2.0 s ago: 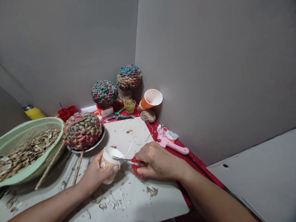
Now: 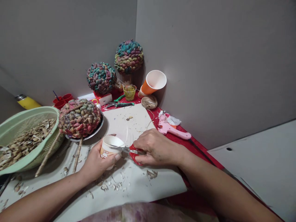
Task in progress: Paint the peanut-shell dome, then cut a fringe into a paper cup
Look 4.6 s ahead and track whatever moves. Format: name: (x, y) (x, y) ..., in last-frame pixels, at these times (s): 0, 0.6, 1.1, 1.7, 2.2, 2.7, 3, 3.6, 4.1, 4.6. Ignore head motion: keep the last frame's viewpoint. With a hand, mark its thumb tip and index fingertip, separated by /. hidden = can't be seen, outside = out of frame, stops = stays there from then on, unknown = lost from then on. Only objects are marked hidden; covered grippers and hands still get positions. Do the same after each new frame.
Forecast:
white paper cup with orange cartoon print: (111, 150) (112, 150) (112, 152) (112, 151) (113, 151) (112, 150) (112, 150) (111, 146) (107, 139) (109, 141)
red-handled scissors: (131, 151) (131, 152) (130, 150) (131, 153) (130, 153) (129, 153) (128, 154) (126, 152) (121, 144) (125, 143)
left hand: (121, 154)/(117, 140) (122, 155)/(116, 137) (121, 154)/(118, 140) (122, 156)/(118, 140) (123, 157)/(116, 137) (121, 154)/(116, 138) (120, 155)/(115, 137) (116, 151)/(110, 133) (111, 143)/(105, 127) (115, 143)/(109, 129)
right hand: (135, 155)/(143, 158) (134, 156)/(142, 158) (136, 155)/(143, 157) (135, 157)/(144, 159) (132, 157)/(142, 159) (134, 157)/(142, 158) (132, 158)/(140, 159) (130, 156)/(135, 157) (126, 150)/(131, 150) (128, 145)/(134, 146)

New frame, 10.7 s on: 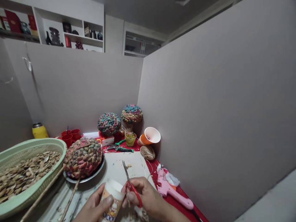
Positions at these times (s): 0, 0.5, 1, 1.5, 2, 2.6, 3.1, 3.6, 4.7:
white paper cup with orange cartoon print: (112, 199) (111, 192) (111, 190) (115, 196) (110, 189) (111, 184) (112, 183) (112, 183) (108, 179)
red-handled scissors: (130, 186) (132, 184) (141, 170) (142, 168) (133, 167) (132, 177) (136, 175) (136, 172) (134, 178)
left hand: (112, 197)/(118, 187) (111, 204)/(110, 181) (109, 194)/(112, 180) (110, 207)/(112, 183) (105, 184)/(108, 182) (104, 179)/(107, 178) (111, 189)/(111, 178) (106, 181)/(109, 179) (105, 183)/(107, 178)
right hand: (127, 195)/(123, 201) (128, 194)/(124, 200) (136, 169)/(129, 180) (137, 170)/(130, 176) (126, 164)/(129, 174) (122, 184)/(122, 190) (127, 180)/(126, 188) (128, 177)/(123, 181) (125, 189)/(121, 187)

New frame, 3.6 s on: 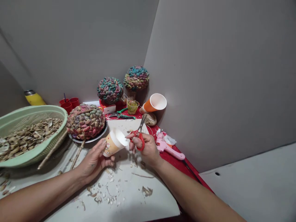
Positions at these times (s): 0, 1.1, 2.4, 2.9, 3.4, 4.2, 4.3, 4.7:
white paper cup with orange cartoon print: (115, 142) (111, 140) (103, 140) (104, 143) stops
red-handled scissors: (139, 133) (137, 138) (131, 159) (133, 163) stops
left hand: (109, 142)/(112, 140) (109, 143)/(110, 139) (96, 134)/(97, 128) (98, 135)/(100, 129) (100, 136)/(100, 130) stops
right hand: (131, 137)/(125, 141) (128, 147)/(123, 146) (127, 176)/(143, 164) (128, 180)/(144, 167) (128, 179)/(145, 166) stops

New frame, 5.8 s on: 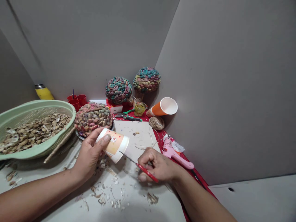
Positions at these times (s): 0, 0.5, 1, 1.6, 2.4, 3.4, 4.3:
right hand: (135, 185)/(154, 170) (138, 183)/(154, 170) (137, 182)/(154, 170) (137, 181)/(155, 171) (137, 184)/(155, 172) (140, 189)/(156, 174) (142, 184)/(155, 175)

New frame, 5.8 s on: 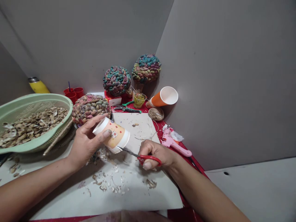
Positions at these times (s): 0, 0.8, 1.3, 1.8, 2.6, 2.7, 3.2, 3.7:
white paper cup with orange cartoon print: (113, 134) (113, 134) (113, 134) (114, 136) (108, 145) stops
red-handled scissors: (140, 157) (140, 156) (139, 157) (139, 157) (135, 158) (134, 158) (132, 159) (131, 161)
left hand: (110, 130)/(108, 118) (112, 131)/(109, 116) (116, 133)/(112, 116) (116, 134)/(112, 118) (117, 131)/(113, 133) (117, 131)/(113, 134) (118, 133)/(114, 138) (118, 133)/(113, 138)
right hand: (143, 171)/(154, 166) (143, 170)/(152, 168) (144, 169)/(151, 169) (144, 170)/(151, 169) (141, 161)/(150, 161) (140, 161)/(150, 161) (136, 160)/(145, 162) (135, 160)/(145, 165)

